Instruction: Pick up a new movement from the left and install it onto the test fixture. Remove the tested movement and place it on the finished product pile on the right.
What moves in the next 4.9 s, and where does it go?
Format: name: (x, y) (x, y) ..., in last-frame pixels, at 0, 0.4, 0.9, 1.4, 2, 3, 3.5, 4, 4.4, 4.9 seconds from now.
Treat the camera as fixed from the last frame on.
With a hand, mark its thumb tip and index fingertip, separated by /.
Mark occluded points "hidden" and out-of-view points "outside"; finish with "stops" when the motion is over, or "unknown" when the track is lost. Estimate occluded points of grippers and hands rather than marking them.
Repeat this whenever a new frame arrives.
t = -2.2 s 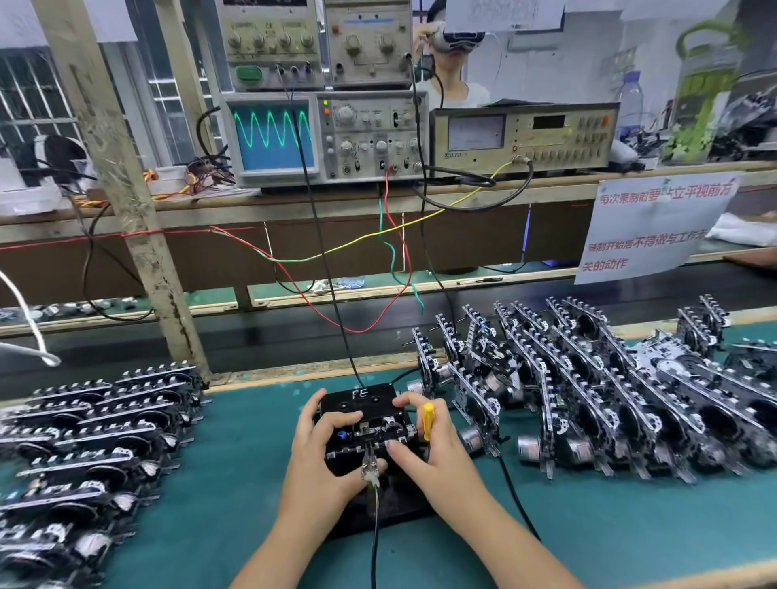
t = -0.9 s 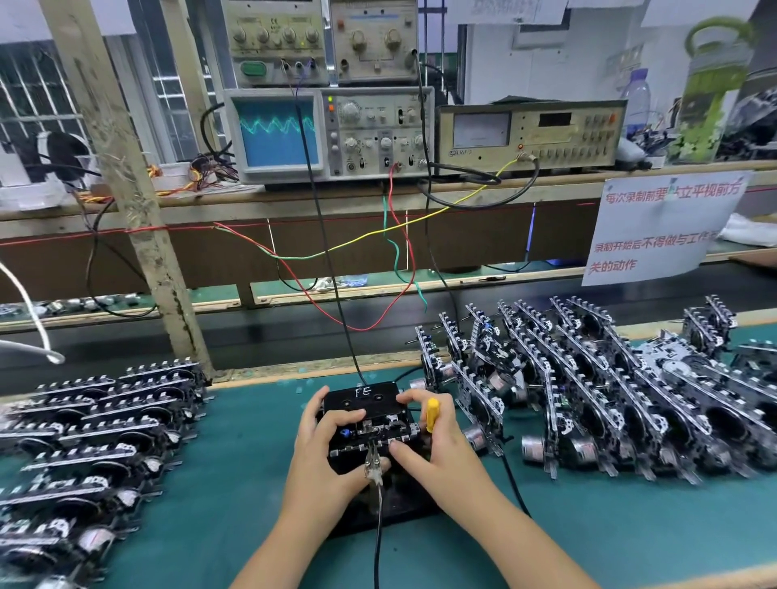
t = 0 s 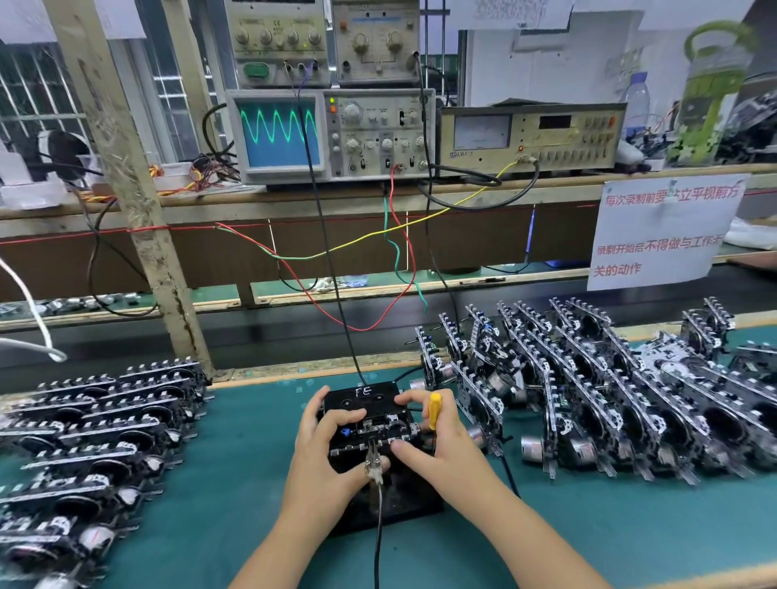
yellow-handled screwdriver: (435, 408) (434, 408) (435, 408) (433, 404) (398, 420) (711, 250) (666, 308) (452, 358) (195, 454) (109, 503)
black test cassette marked FE: (363, 402) (364, 402) (364, 401) (361, 404) (281, 417) (281, 461) stops
cassette movement mechanism: (373, 436) (374, 436) (374, 435) (379, 430) (363, 428) (651, 275) (648, 334) hidden hidden hidden
cassette movement mechanism: (41, 550) (41, 550) (41, 550) (41, 550) (41, 550) (41, 550) (41, 550) (41, 550) (41, 550) (21, 569)
metal test probe with black cable: (375, 466) (376, 465) (376, 466) (384, 523) stops
left hand: (390, 468)/(373, 422) (389, 465)/(372, 420) (388, 467)/(374, 421) (366, 420)/(367, 418) (288, 417)/(273, 413) (663, 267)/(656, 270) (612, 281)/(646, 312) (457, 366)/(457, 341) (150, 501)/(158, 456) (41, 558)/outside
right hand: (394, 442)/(408, 404) (393, 441)/(405, 402) (393, 440)/(407, 404) (391, 440)/(405, 400) (387, 444)/(378, 414) (635, 283)/(683, 262) (637, 330)/(658, 324) (428, 369)/(432, 376) (149, 514)/(159, 480) (80, 562)/(97, 525)

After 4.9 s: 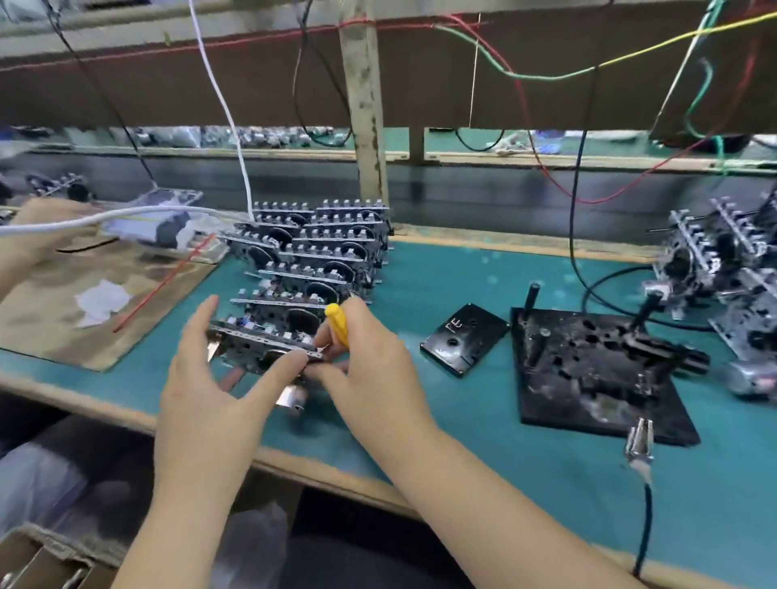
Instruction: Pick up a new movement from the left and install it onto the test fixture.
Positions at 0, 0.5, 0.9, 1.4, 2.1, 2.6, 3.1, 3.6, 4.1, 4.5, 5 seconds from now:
yellow-handled screwdriver: (339, 324) (700, 238) (624, 263) (622, 270) (699, 273) (730, 283) (747, 285) (743, 294) (736, 320) (746, 315) outside
black test cassette marked FE: (464, 339) (464, 339) (464, 339) (464, 339) (476, 332) (633, 294) (641, 292) (632, 294) (622, 291) (630, 286) (631, 288)
cassette movement mechanism: (265, 352) (594, 288) (581, 318) (576, 324) (591, 324) (596, 329) (602, 330) (601, 329) (591, 346) (594, 337) (600, 335)
metal test probe with black cable: (640, 443) (640, 443) (640, 443) (640, 443) (640, 443) (640, 443) (640, 443) (637, 416) (633, 385) (637, 377) (637, 374)
left hand: (301, 357)/(220, 288) (598, 288)/(600, 263) (563, 344)/(564, 225) (559, 349)/(559, 239) (477, 363)/(472, 295) (592, 306)/(622, 293) (583, 341)/(617, 297) (636, 398)/(623, 312) (632, 388)/(626, 320) (633, 376)/(628, 311) (634, 371)/(628, 307)
right hand: (317, 366)/(331, 341) (602, 326)/(618, 245) (615, 359)/(632, 291) (616, 361)/(634, 294) (668, 366)/(666, 284) (675, 351)/(700, 300) (685, 291)/(717, 298) (680, 296)/(723, 312) (668, 333)/(669, 321) (668, 327)/(677, 311) outside/(769, 227)

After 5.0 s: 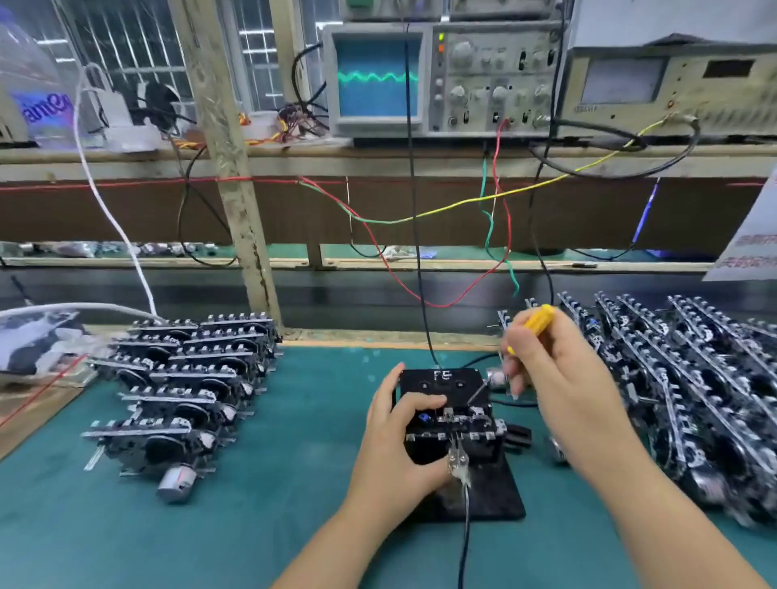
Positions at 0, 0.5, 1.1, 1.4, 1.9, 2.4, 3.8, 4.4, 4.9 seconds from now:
yellow-handled screwdriver: (532, 328) (480, 337) (474, 341) (471, 337) (468, 336) (465, 334) (466, 343) (525, 397) (525, 433)
black test cassette marked FE: (443, 389) (438, 398) (433, 397) (434, 397) (435, 398) (437, 397) (433, 382) (460, 383) (465, 391)
left hand: (465, 458)/(450, 402) (456, 460)/(449, 406) (456, 461)/(446, 405) (455, 462)/(448, 408) (460, 461)/(449, 406) (458, 461)/(447, 405) (460, 464)/(446, 405) (467, 477)/(451, 409) (469, 480)/(452, 409)
right hand: (510, 327)/(504, 342) (454, 356)/(462, 359) (448, 359)/(456, 364) (443, 357)/(459, 359) (461, 342)/(457, 320) (452, 338)/(441, 315) (447, 362)/(445, 329) (496, 393)/(495, 391) (486, 424)/(501, 412)

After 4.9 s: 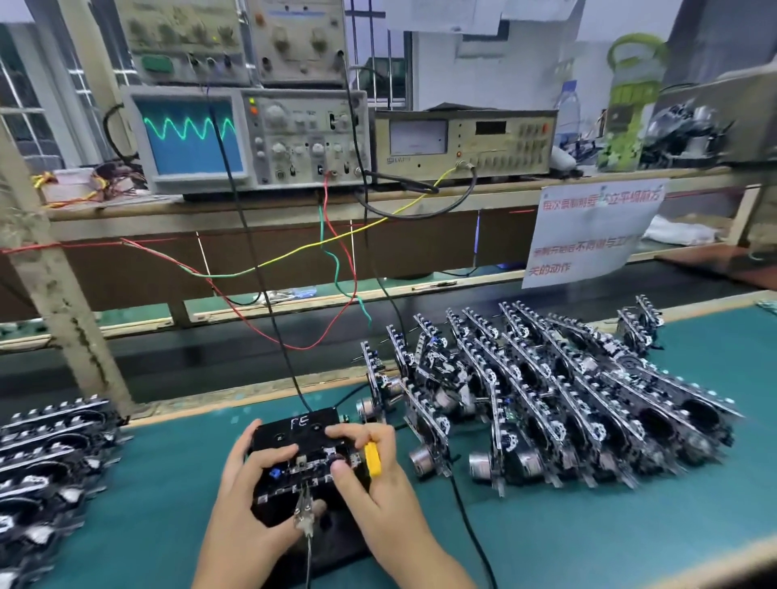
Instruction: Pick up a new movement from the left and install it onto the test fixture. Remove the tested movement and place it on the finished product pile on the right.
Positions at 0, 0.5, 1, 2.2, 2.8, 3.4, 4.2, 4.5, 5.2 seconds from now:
yellow-handled screwdriver: (373, 459) (372, 460) (375, 458) (355, 457) (427, 348) (554, 332) (214, 482) outside (248, 419)
black test cassette marked FE: (299, 436) (300, 437) (300, 437) (191, 443) (172, 538) stops
cassette movement mechanism: (306, 472) (306, 473) (307, 475) (299, 463) (357, 380) (537, 351) hidden hidden hidden
cassette movement mechanism: (12, 540) (12, 540) (12, 540) (12, 540) (12, 540) (12, 540) (12, 540) outside (96, 473)
metal test probe with black cable: (305, 514) (305, 515) (306, 516) (315, 579) stops
left hand: (324, 523)/(305, 454) (326, 521)/(304, 450) (326, 520)/(303, 451) (210, 437)/(170, 463) (318, 380)/(312, 358) (524, 312)/(549, 332) (127, 497)/(126, 459) outside (161, 438)/(134, 449)
right hand: (337, 461)/(350, 445) (334, 479)/(347, 443) (337, 486)/(354, 440) (339, 478)/(330, 441) (360, 389)/(408, 355) (524, 357)/(549, 329) (101, 541)/(93, 507) outside (189, 493)/(237, 415)

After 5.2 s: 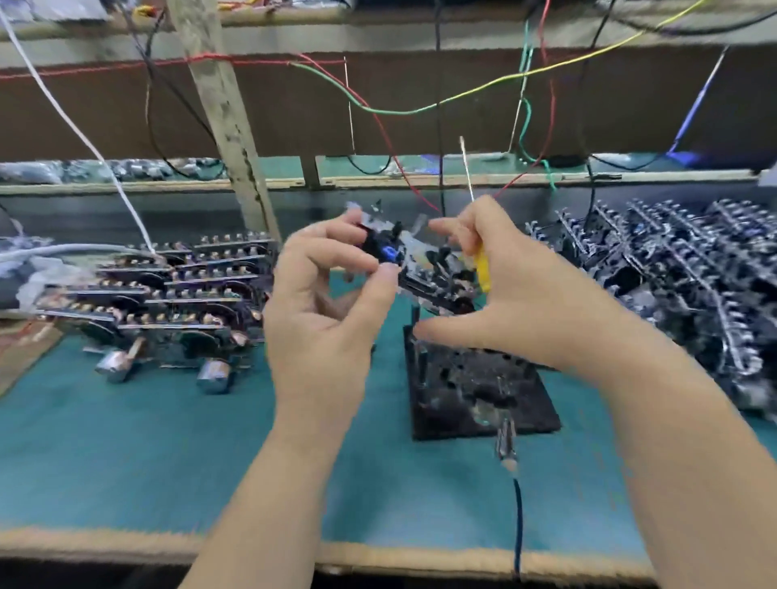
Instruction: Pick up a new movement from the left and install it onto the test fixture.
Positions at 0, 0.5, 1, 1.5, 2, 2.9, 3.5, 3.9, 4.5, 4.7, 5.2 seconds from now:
yellow-handled screwdriver: (482, 265) (505, 307) (543, 296) (551, 292) (566, 281) (558, 316) (568, 320) (625, 295) (582, 248) (542, 250) (525, 253)
black test cassette marked FE: (342, 369) (342, 369) (342, 369) (342, 359) (476, 301) (484, 302) (480, 304) (477, 300) (479, 300) (473, 300) (468, 303)
cassette movement mechanism: (419, 265) (466, 329) (477, 326) (478, 329) (484, 337) stops
metal test probe with black cable: (507, 442) (507, 442) (507, 442) (507, 442) (507, 442) (507, 442) (498, 379) (499, 373) (501, 380) stops
left hand: (386, 267)/(370, 269) (438, 372)/(423, 270) (437, 368)/(424, 282) (355, 393)/(334, 327) (450, 321)/(471, 305) (462, 349)/(479, 309) (493, 383)/(485, 323) (501, 374)/(486, 315) (502, 378)/(488, 320) (502, 379)/(487, 322) (495, 376)/(483, 318)
right hand: (411, 329)/(467, 258) (501, 364)/(490, 305) (527, 368)/(530, 295) (533, 368)/(540, 296) (551, 314)/(557, 274) (527, 307)/(548, 309) (528, 326)/(560, 304) (591, 261)/(566, 271) (534, 272)/(544, 258) (508, 273)/(523, 259) (496, 279)/(512, 272)

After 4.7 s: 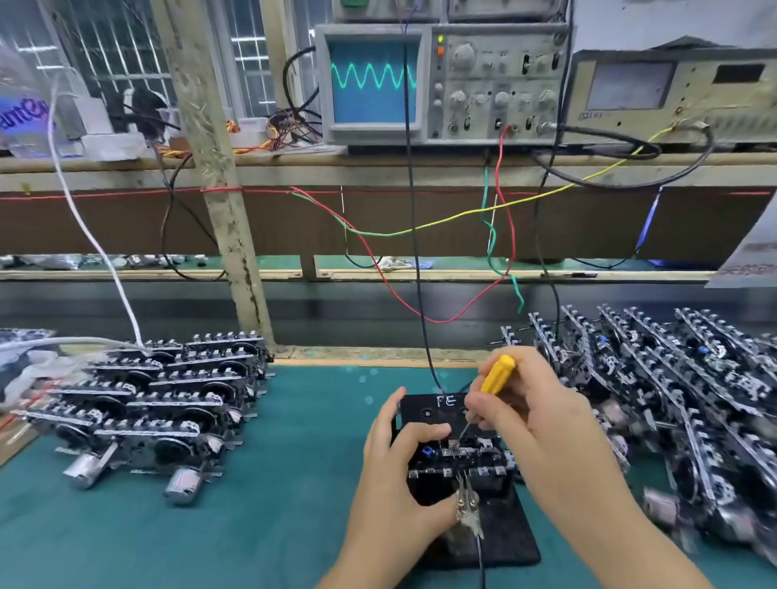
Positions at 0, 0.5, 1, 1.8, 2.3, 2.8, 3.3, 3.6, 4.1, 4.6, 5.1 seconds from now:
yellow-handled screwdriver: (497, 376) (484, 375) (489, 369) (473, 366) (467, 359) (474, 364) (472, 361) (474, 364) (473, 362) (471, 362) (463, 355)
black test cassette marked FE: (442, 414) (437, 421) (440, 424) stops
right hand: (468, 395)/(478, 385) (459, 398)/(472, 393) (464, 390)/(476, 380) (446, 389)/(459, 351) (449, 377)/(442, 341) (457, 379)/(454, 347) (455, 382)/(460, 351) (455, 383)/(462, 352) (456, 380)/(462, 350) (445, 384)/(458, 353) (443, 370)/(451, 346)

